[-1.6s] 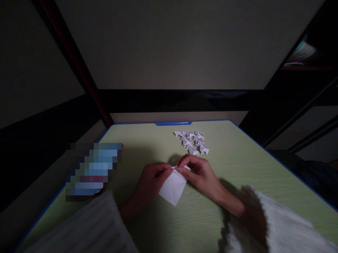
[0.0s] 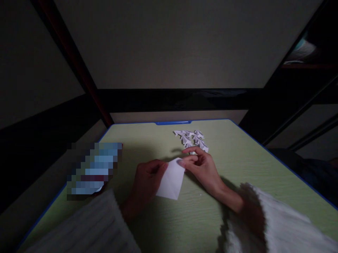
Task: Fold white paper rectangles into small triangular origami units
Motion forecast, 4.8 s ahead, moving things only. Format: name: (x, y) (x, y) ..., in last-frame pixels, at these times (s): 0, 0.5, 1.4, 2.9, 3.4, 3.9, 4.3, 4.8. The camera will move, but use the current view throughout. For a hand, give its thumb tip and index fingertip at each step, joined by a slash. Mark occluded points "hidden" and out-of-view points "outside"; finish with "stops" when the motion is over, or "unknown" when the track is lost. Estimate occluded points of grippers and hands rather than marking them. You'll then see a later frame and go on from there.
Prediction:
white paper rectangle: (171, 180) (181, 185) (177, 183) (184, 191) (180, 182) (178, 196) (174, 202) (174, 203)
left hand: (168, 165)/(169, 173) (175, 172)/(172, 183) (174, 167)/(171, 175) (178, 175)/(174, 188) (174, 170)/(175, 177) (179, 176)/(177, 183) (180, 179)/(177, 186) (180, 178)/(175, 186)
right hand: (178, 164)/(183, 155) (179, 165)/(182, 166) (183, 162)/(181, 164) (184, 169)/(180, 171) (180, 173)/(172, 168) (180, 171)/(183, 171) (178, 175)/(184, 180) (179, 173)/(185, 182)

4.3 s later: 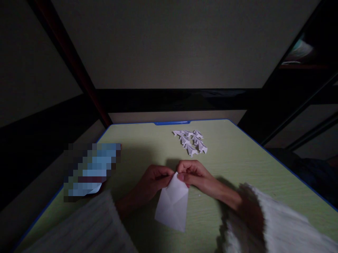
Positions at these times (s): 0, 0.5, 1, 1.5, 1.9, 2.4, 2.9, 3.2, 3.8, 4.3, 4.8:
white paper rectangle: (173, 203) (173, 204) (172, 197) (170, 191) (173, 187) (175, 195) (174, 201) (172, 204) (172, 192) (173, 176) (167, 178)
left hand: (179, 179)/(175, 187) (178, 179)/(174, 187) (175, 174)/(172, 178) (174, 171)/(169, 176) (173, 168)/(168, 174) (174, 168)/(167, 179) (175, 172)/(168, 183) (176, 172)/(167, 184) (171, 165)/(162, 177) (172, 166)/(171, 172) (165, 161)/(164, 170)
right hand: (176, 175)/(183, 181) (177, 174)/(183, 183) (174, 178)/(180, 181) (176, 170)/(180, 180) (174, 169)/(178, 178) (174, 171)/(179, 180) (173, 175)/(180, 184) (173, 178)/(180, 187) (176, 173)/(181, 180) (180, 163)/(183, 171) (178, 168)/(181, 174)

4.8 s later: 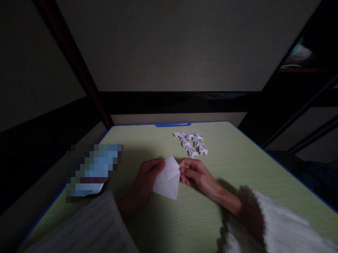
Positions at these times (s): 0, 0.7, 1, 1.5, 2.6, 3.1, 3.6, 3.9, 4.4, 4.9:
white paper rectangle: (168, 179) (174, 187) (175, 194) (174, 174) (175, 170) (176, 174) (177, 179) stops
left hand: (166, 162)/(165, 171) (174, 170)/(169, 181) (174, 173)/(171, 183) (168, 162)/(163, 179) (169, 166)/(169, 162) (168, 168)/(171, 168) (173, 171)/(175, 174) (173, 172)/(173, 181) (172, 172)/(172, 182) (176, 171)/(176, 179)
right hand: (179, 169)/(182, 175) (177, 169)/(183, 178) (179, 174)/(185, 184) (176, 176)/(182, 171) (177, 168)/(180, 164) (180, 168)/(178, 165) (184, 168)/(176, 172) (179, 170)/(177, 159) (174, 177)/(177, 170) (174, 175)/(178, 168)

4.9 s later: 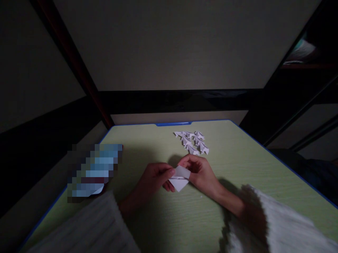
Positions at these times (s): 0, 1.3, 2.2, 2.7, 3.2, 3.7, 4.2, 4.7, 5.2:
left hand: (177, 170)/(177, 179) (174, 170)/(176, 175) (177, 176)/(176, 182) (176, 172)/(174, 185) (174, 171)/(175, 181) (173, 169)/(173, 180) (173, 172)/(173, 183) (171, 168)/(171, 178) (173, 169)/(173, 178)
right hand: (175, 175)/(179, 168) (179, 164)/(178, 166) (178, 170)/(181, 174) (176, 170)/(179, 172) (176, 168)/(179, 172) (176, 167)/(179, 171) (176, 172)/(181, 174) (177, 164)/(184, 173) (175, 169)/(183, 175)

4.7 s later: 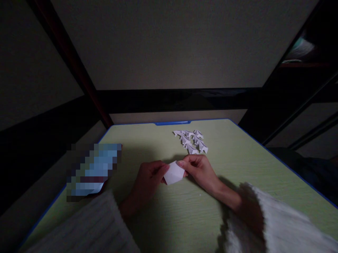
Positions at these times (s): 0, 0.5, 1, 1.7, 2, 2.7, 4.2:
white paper rectangle: (174, 173) (172, 176) (173, 172) (173, 173) (173, 168) (171, 166) (175, 178)
left hand: (170, 167)/(170, 177) (172, 167)/(172, 177) (170, 165)/(169, 172) (170, 166)/(169, 173) (167, 163)/(165, 172) (167, 159)/(165, 169) (171, 167)/(170, 181)
right hand: (176, 163)/(183, 172) (174, 167)/(182, 173) (175, 167)/(184, 173) (174, 170)/(181, 175) (177, 161)/(179, 169) (173, 171)/(177, 171) (180, 171)/(181, 178)

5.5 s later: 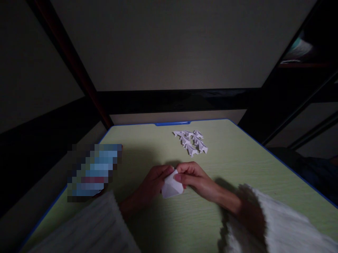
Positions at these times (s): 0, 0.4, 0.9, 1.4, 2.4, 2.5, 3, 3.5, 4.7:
white paper rectangle: (172, 185) (172, 185) (172, 184) (172, 183) (168, 178) (169, 178) (173, 183) (173, 182) (174, 192)
left hand: (176, 168)/(174, 183) (175, 171)/(179, 187) (176, 168)/(172, 181) (176, 168)/(171, 181) (169, 162)/(166, 174) (170, 162)/(167, 174) (176, 170)/(170, 181) (174, 171)/(169, 181) (177, 182)/(171, 190)

